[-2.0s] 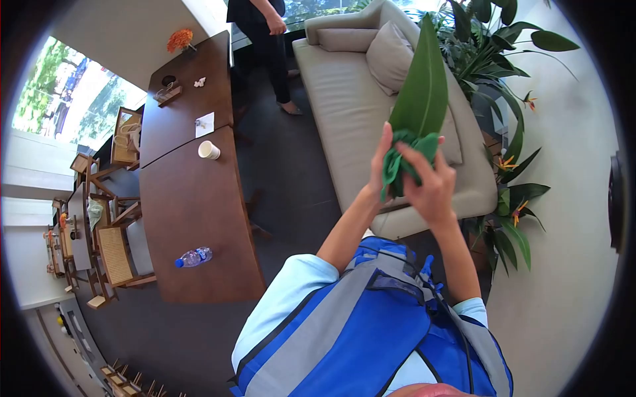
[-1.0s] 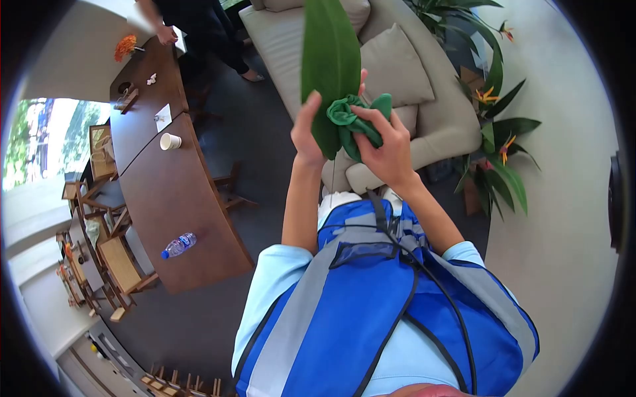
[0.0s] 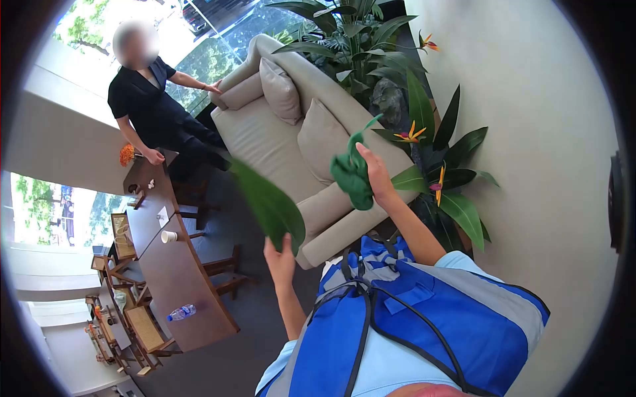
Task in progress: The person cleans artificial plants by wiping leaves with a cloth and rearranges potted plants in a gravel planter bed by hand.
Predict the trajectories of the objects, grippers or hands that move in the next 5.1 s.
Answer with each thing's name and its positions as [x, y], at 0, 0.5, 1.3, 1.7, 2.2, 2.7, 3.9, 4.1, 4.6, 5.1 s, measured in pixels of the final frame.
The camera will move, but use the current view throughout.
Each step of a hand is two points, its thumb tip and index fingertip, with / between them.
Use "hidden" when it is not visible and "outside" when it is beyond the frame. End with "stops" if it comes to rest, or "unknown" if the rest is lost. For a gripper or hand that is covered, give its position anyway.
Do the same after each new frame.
long green artificial leaf: [271, 206] [251, 153] [267, 115] [245, 115] [306, 162] [271, 229] [278, 271] [295, 267] [284, 294] [317, 271]
green cleaning cloth: [353, 174] [322, 229] [336, 187] [340, 197] [313, 207] [305, 259] [321, 301] [318, 313] [359, 272] [337, 301]
left hand: [287, 233]/[279, 218] [270, 187]/[263, 178] [313, 166]/[310, 160] [291, 173]/[290, 172] [292, 239]/[291, 237] [271, 262]/[282, 249] [282, 308]/[300, 283] [277, 306]/[296, 287] [268, 312]/[281, 291] [304, 305]/[319, 287]
right hand: [360, 146]/[353, 149] [309, 219]/[314, 210] [318, 175]/[314, 172] [326, 190]/[321, 180] [299, 187]/[296, 183] [288, 254]/[293, 243] [304, 330]/[301, 331] [313, 322]/[311, 329] [363, 248]/[370, 235] [341, 307]/[330, 309]

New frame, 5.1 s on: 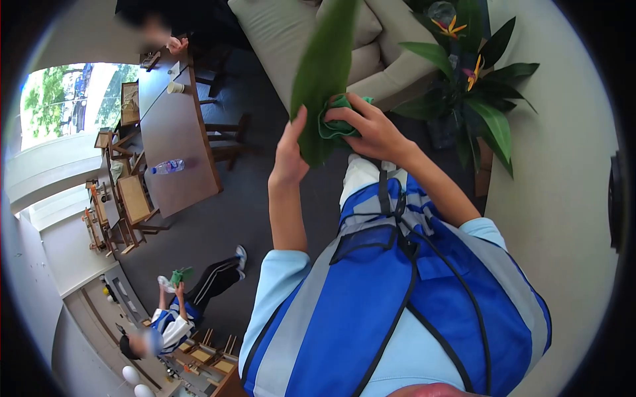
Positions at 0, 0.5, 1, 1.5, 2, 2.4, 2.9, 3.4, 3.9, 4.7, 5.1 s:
long green artificial leaf: [324, 69] [339, 85] [370, 62] [382, 54] [429, 103] [414, 230] outside [496, 363] [500, 334] [523, 313] [524, 303]
green cleaning cloth: [339, 118] [419, 25] [351, 127] [391, 108] [420, 147] [383, 260] [449, 382] [449, 371] [539, 339] [545, 297] [579, 276]
left hand: [295, 107]/[321, 96] [324, 128]/[332, 118] [324, 105]/[355, 103] [340, 99]/[382, 92] [385, 137]/[416, 129] [366, 251]/[410, 232] outside/[409, 384] [447, 384]/[474, 347] [475, 356]/[490, 326] [491, 339]/[506, 312] [497, 319]/[509, 299]
right hand: [341, 134]/[327, 121] [417, 14]/[434, 5] [353, 142]/[347, 117] [381, 115]/[403, 86] [416, 153]/[426, 138] [370, 263]/[373, 268] [408, 370]/[445, 375] [432, 361]/[450, 380] [547, 338]/[560, 335] [547, 296]/[561, 286] [597, 289]/[599, 281]

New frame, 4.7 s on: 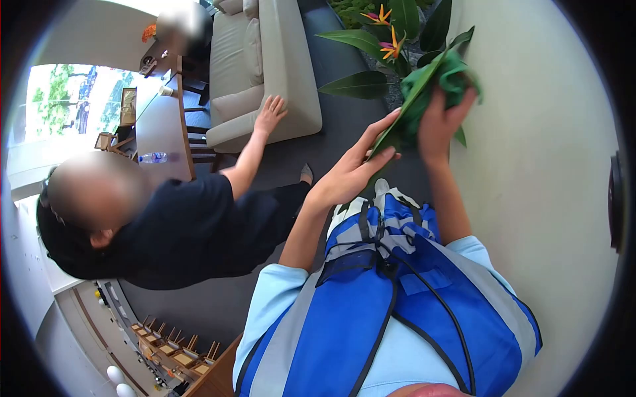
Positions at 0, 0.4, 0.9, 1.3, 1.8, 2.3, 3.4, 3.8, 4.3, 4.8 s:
long green artificial leaf: [412, 101] [416, 101] [252, 76] [322, 86] [315, 72] [319, 57] outside outside outside hidden
green cleaning cloth: [442, 87] [503, 81] [374, 158] [359, 112] [354, 105] [356, 93] outside outside outside outside
left hand: [391, 146]/[396, 116] [386, 124]/[395, 106] [252, 85]/[249, 82] [305, 104]/[306, 104] [298, 85]/[299, 84] [296, 64]/[302, 63] outside/[308, 0] outside outside outside
right hand: [437, 79]/[453, 68] [534, 69]/[541, 74] [360, 149]/[361, 145] [348, 104]/[352, 89] [341, 98]/[345, 98] [350, 81]/[352, 77] outside outside outside unknown

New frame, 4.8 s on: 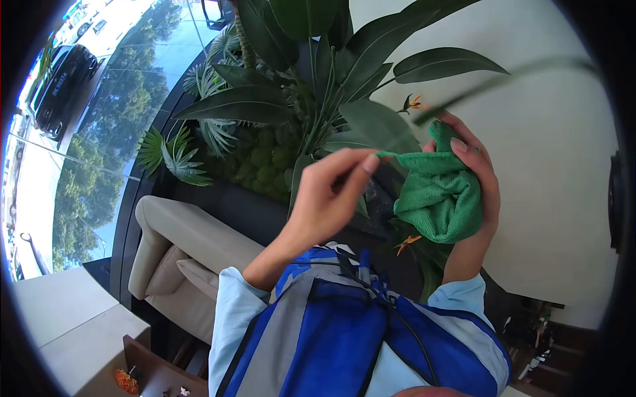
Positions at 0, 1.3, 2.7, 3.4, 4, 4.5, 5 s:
long green artificial leaf: [507, 79] [478, 92] outside [497, 92] [561, 227] outside outside
green cleaning cloth: [438, 193] [407, 170] [427, 297] [394, 267] [484, 243] [414, 56] [367, 47]
left hand: [375, 171]/[380, 160] [338, 113]/[345, 110] [297, 115]/[293, 130] [419, 170]/[419, 191] [459, 223]/[438, 239] [332, 65]/[328, 59] [332, 54]/[325, 44]
right hand: [461, 134]/[441, 135] [395, 128]/[391, 118] [435, 284]/[427, 284] [401, 251]/[395, 246] [499, 269]/[518, 202] [408, 5]/[404, 13] [345, 8]/[341, 9]

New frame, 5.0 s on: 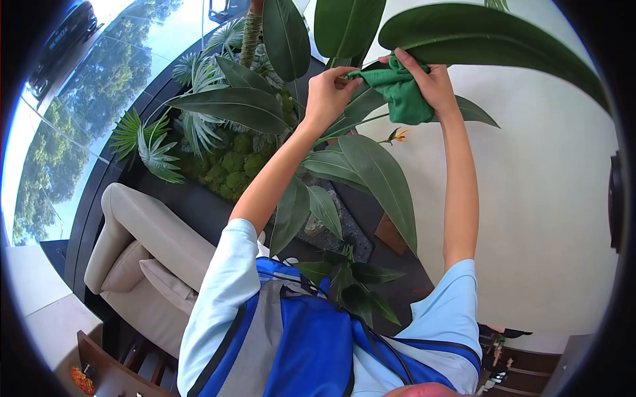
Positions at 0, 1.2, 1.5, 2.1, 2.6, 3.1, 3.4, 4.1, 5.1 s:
long green artificial leaf: [487, 40] [461, 27] [460, 27] [450, 23] [428, 12] [420, 31] [433, 37] [390, 23] [394, 32]
green cleaning cloth: [402, 91] [411, 90] [412, 90] [401, 86] [410, 76] [380, 106] [378, 109] [376, 100] [388, 111]
right hand: [399, 52]/[391, 50] [413, 43]/[401, 44] [413, 44]/[403, 45] [398, 46]/[393, 45] [399, 36]/[394, 28] [364, 79]/[363, 72] [368, 82]/[365, 76] [364, 75]/[368, 71] [381, 86]/[385, 70]

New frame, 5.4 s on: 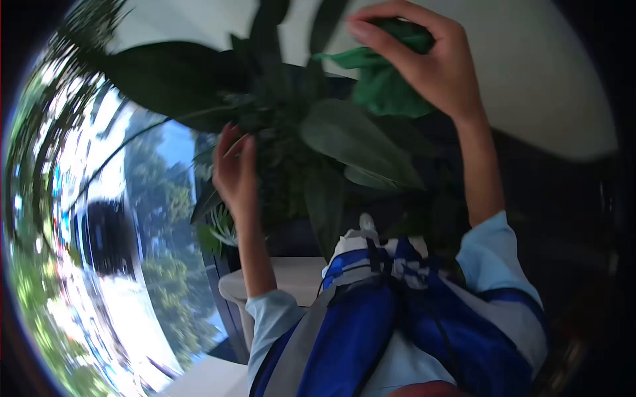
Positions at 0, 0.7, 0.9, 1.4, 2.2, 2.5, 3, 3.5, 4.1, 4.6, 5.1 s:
green cleaning cloth: [391, 74] [397, 251] [412, 236] [432, 200] [428, 206] [421, 212] [443, 183] hidden hidden [455, 165] [462, 159]
small artificial bird-of-paradise plant: [453, 213] [453, 213] [456, 225] [436, 228] [466, 195] [485, 188] [499, 166] [475, 157] [478, 159] [468, 139] [483, 146]
left hand: [251, 141]/[229, 129] [398, 260]/[395, 239] [418, 241]/[412, 226] [436, 196]/[429, 197] [433, 208]/[430, 209] [424, 211]/[423, 211] [449, 184]/[442, 173] [464, 168]/[460, 157] [468, 159]/[468, 145] [458, 164]/[465, 155] [463, 161]/[472, 155]
right hand: [361, 37]/[357, 23] [460, 214]/[453, 207] [447, 222]/[443, 222] [432, 207]/[430, 207] [454, 189]/[453, 190] [466, 183]/[466, 183] [475, 164]/[474, 163] [464, 157]/[462, 157] [466, 162]/[467, 164] [497, 221]/[495, 215] [454, 205]/[454, 203]

